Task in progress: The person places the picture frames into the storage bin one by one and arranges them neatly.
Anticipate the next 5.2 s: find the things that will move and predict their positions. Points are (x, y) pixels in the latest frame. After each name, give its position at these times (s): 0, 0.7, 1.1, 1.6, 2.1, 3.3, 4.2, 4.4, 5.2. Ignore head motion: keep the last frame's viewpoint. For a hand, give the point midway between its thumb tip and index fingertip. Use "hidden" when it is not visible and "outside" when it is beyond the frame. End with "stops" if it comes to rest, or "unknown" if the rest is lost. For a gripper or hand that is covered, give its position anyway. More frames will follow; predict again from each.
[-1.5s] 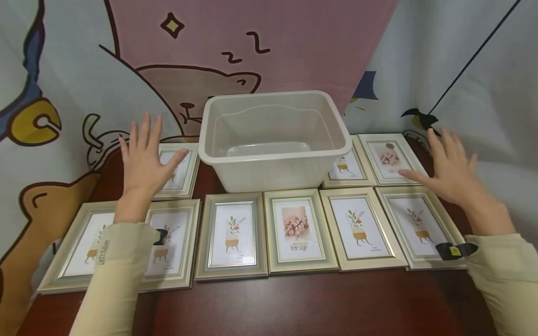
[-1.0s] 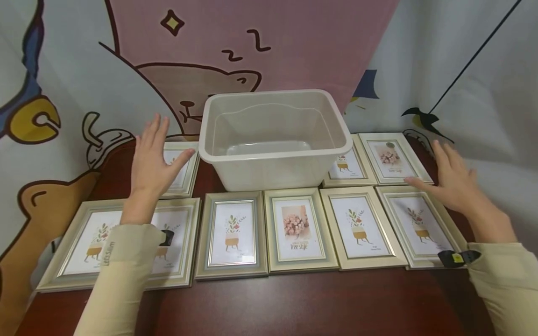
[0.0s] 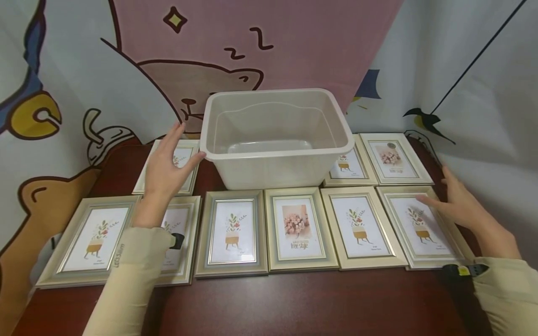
cream ridged picture frame with plant print: (421, 226) (421, 226) (422, 227) (430, 221) (441, 208) (452, 143) (445, 96) (443, 87) (401, 62)
left hand: (200, 136) (211, 138) (214, 140) (213, 141) (214, 142) (214, 142) stops
right hand: (441, 181) (441, 194) (444, 197) (450, 182) (470, 168) (527, 115) (520, 81) (521, 73) (478, 40)

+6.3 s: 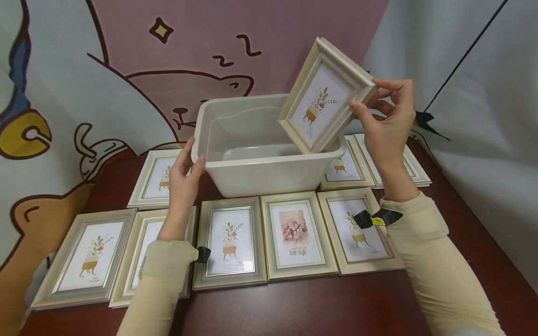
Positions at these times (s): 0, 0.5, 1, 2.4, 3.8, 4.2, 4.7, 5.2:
cream ridged picture frame with plant print: (324, 97) (317, 116) (322, 125) (321, 133) stops
right hand: (370, 88) (354, 112) (348, 124) (352, 137) (385, 161) (386, 173) (382, 184) (379, 192)

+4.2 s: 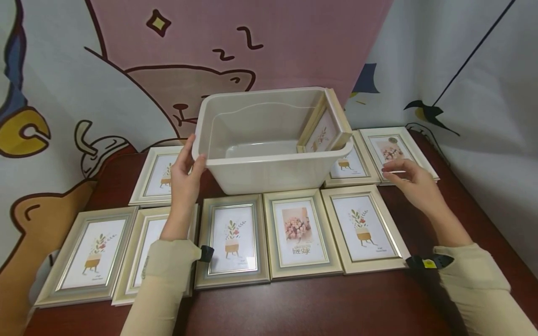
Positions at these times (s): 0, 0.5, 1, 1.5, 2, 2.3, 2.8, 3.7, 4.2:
beige picture frame with plant print: (363, 228) (363, 228) (363, 228) (363, 228) (363, 228) (362, 228) (362, 228) (374, 227) (383, 219)
right hand: (392, 170) (388, 182) (385, 190) (385, 194) (384, 198) (380, 198) (378, 197) (397, 188) (421, 178)

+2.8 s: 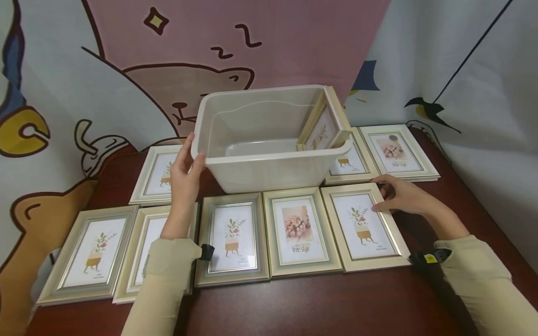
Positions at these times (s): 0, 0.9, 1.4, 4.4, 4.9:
beige picture frame with plant print: (362, 227) (374, 225) (382, 217) hidden (358, 62)
right hand: (379, 196) (397, 187) (421, 176) unknown

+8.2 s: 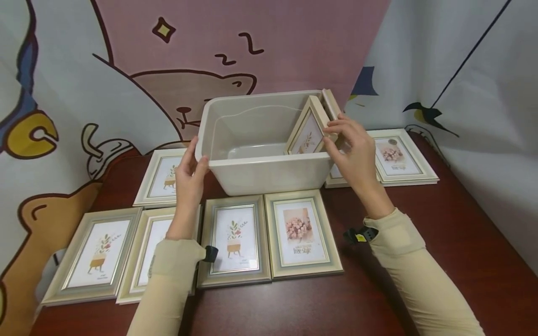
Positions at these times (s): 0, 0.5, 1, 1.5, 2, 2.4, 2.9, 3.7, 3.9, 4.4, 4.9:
right hand: (333, 132) (332, 134) (337, 134) (348, 136) (361, 143) (365, 153) (360, 165) (335, 187) (329, 192) (326, 198) (325, 201)

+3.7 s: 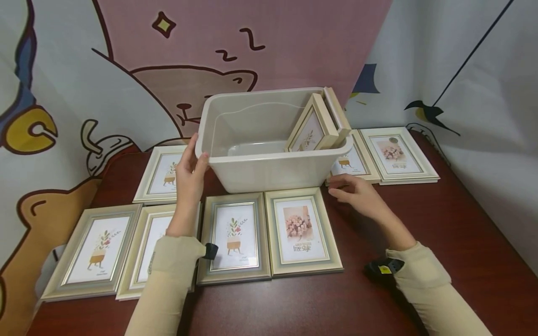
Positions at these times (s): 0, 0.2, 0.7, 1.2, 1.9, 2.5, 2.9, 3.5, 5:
picture frame with pink bouquet print: (301, 231) (301, 231) (301, 231) (300, 235) (304, 234) (320, 206) (326, 151) (316, 74) (310, 124)
right hand: (336, 185) (329, 190) (326, 196) (325, 199) (333, 194) (365, 171) (398, 126) (378, 78) (326, 126)

